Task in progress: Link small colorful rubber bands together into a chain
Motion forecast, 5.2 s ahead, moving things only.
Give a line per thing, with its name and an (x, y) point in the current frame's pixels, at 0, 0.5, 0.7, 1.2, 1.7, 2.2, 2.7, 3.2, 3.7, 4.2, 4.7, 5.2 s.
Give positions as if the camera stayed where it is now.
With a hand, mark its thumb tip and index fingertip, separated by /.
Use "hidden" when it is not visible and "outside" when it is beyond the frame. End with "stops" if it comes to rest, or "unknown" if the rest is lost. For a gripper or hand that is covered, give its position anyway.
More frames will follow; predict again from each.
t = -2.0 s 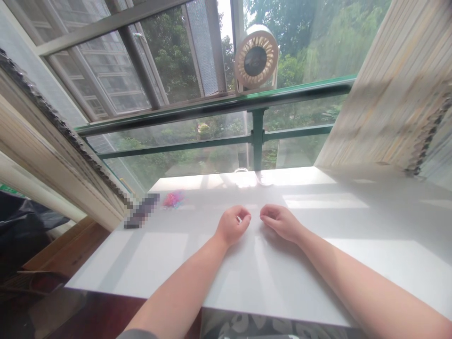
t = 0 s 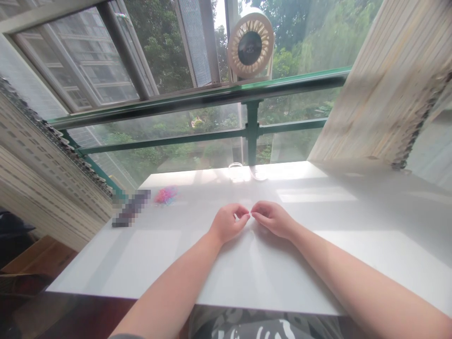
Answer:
small clear plastic jar: (236, 171) (236, 171) (236, 171) (236, 171) (236, 171) (236, 171) (236, 171) (234, 170) (175, 181) (181, 176) (240, 171) (241, 172)
left hand: (248, 216)/(249, 215) (247, 215)/(248, 216) (246, 215)/(248, 216) (223, 199)/(224, 200) (215, 195)/(215, 195) (213, 195)/(214, 193) (224, 190)/(221, 180) (235, 172)/(233, 173) (169, 182)/(173, 183) (172, 179)/(168, 175) (238, 174)/(240, 172) (236, 174)/(238, 167)

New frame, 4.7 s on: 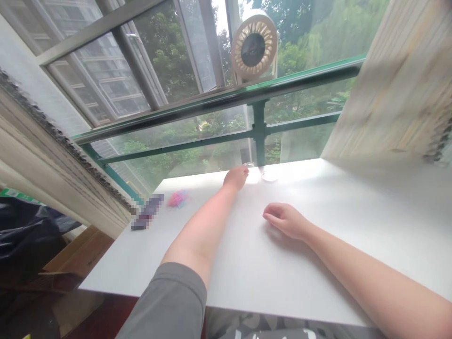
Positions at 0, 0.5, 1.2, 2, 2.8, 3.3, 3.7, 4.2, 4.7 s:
left hand: (247, 175)/(249, 173) (245, 175)/(247, 169) (172, 209)/(171, 205) (174, 211)/(172, 211) (224, 200)/(225, 199) (269, 209)/(270, 206) (264, 213)/(266, 209) (258, 214)/(262, 209) (265, 215)/(267, 209)
right hand: (267, 216)/(267, 221) (268, 216)/(268, 221) (268, 217)/(268, 221) (267, 217)/(269, 220) (268, 216)/(266, 217) (267, 214)/(265, 210) (267, 215)/(267, 214) (269, 214)/(268, 215) (267, 216)/(268, 218)

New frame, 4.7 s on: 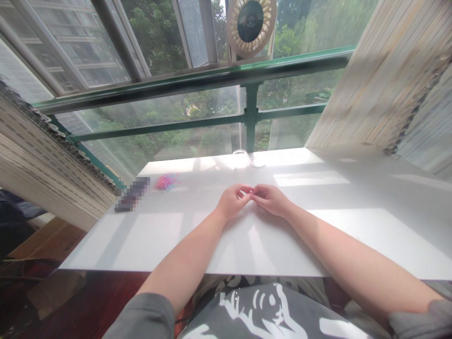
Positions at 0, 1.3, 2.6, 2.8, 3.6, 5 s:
left hand: (252, 196)/(254, 191) (248, 194)/(250, 197) (242, 191)/(244, 192) (231, 182)/(231, 183) (228, 178)/(227, 179) (221, 183)/(219, 177)

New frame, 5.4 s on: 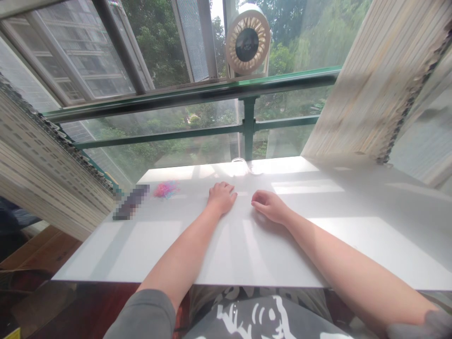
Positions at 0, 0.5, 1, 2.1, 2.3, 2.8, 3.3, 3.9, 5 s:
left hand: (237, 194)/(234, 189) (237, 194)/(233, 188) (232, 195)/(230, 186) (213, 188)/(213, 180) (191, 188)/(191, 181) (141, 196)/(132, 188) (149, 196)/(145, 190) (125, 202)/(132, 198) (130, 205)/(129, 195)

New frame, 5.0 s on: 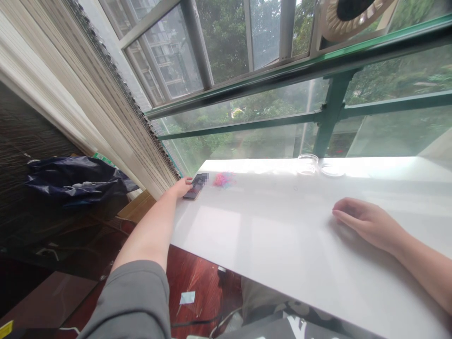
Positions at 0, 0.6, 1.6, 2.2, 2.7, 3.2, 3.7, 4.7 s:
left hand: (193, 187)/(192, 179) (210, 185)/(210, 185) (250, 183)/(248, 183) (330, 207)/(326, 206) (332, 209)/(325, 208) (330, 211)/(326, 209) (329, 208)/(326, 209) (326, 209)/(325, 208)
right hand: (335, 214)/(336, 214) (336, 212)/(336, 216) (336, 213)/(336, 216) (337, 210)/(335, 204) (337, 211)/(334, 211) stops

